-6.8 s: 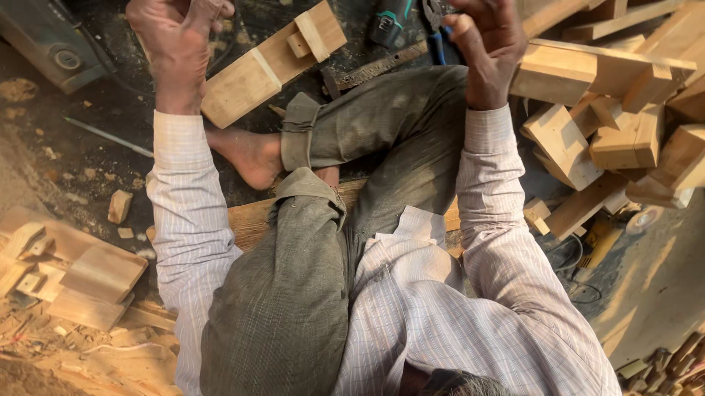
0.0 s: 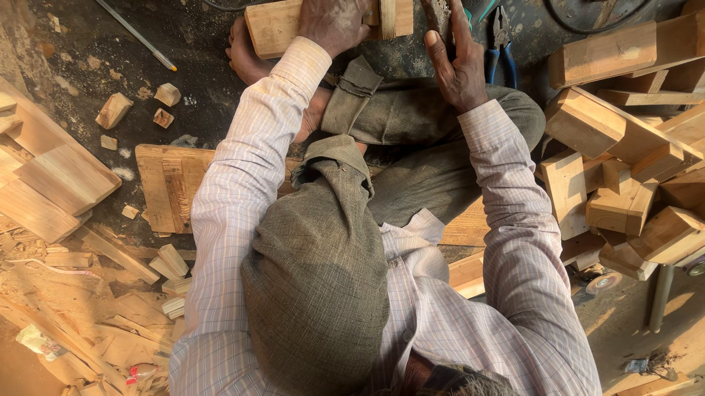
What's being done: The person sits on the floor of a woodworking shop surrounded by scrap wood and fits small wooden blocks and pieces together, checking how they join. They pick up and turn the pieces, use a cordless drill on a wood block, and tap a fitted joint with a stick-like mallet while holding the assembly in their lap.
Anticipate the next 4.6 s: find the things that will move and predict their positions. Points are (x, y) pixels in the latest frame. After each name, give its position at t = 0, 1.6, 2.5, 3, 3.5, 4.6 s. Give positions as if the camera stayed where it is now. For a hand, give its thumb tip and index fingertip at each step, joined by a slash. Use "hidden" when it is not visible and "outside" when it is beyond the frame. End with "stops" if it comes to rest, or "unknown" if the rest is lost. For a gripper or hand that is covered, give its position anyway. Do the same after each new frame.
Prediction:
wooden-handled hammer: (437, 18) (418, 10) (417, 19) stops
small wooden block with worn end: hidden (374, 7) (381, 30) (379, 33) (383, 40) (327, 1)
right hand: (430, 38)/outside (400, 17)/outside (396, 47)/outside (395, 45)/outside (395, 47)/outside outside

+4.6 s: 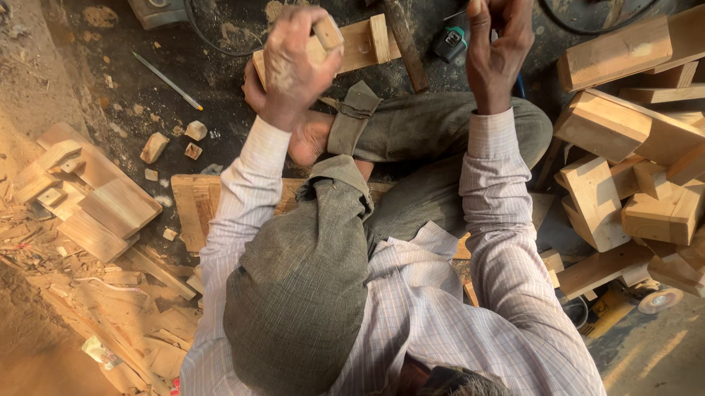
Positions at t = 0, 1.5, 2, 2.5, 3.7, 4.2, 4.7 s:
wooden plank assembly with cross pieces: (344, 52) (344, 52) (344, 52) (344, 52) (344, 52) (324, 58) (310, 62)
teal cordless drill: (455, 33) (455, 33) (455, 33) outside (633, 64) (483, 80) (439, 65)
small wooden block with worn end: (327, 33) outside outside outside hidden hidden hidden
small pale wooden block: hidden outside (414, 20) (344, 38) (324, 53) (338, 54) (371, 46)
left hand: (340, 49)/(323, 20) (351, 39)/(338, 7) (409, 41)/(407, 6) (355, 48)/(344, 26) (340, 65)/(323, 35) (352, 67)/(334, 38) (380, 49)/(373, 11)
right hand: (477, 6)/(488, 2) outside (418, 52)/outside outside (625, 110)/(616, 52) (497, 103)/(495, 66) (441, 93)/(444, 64)

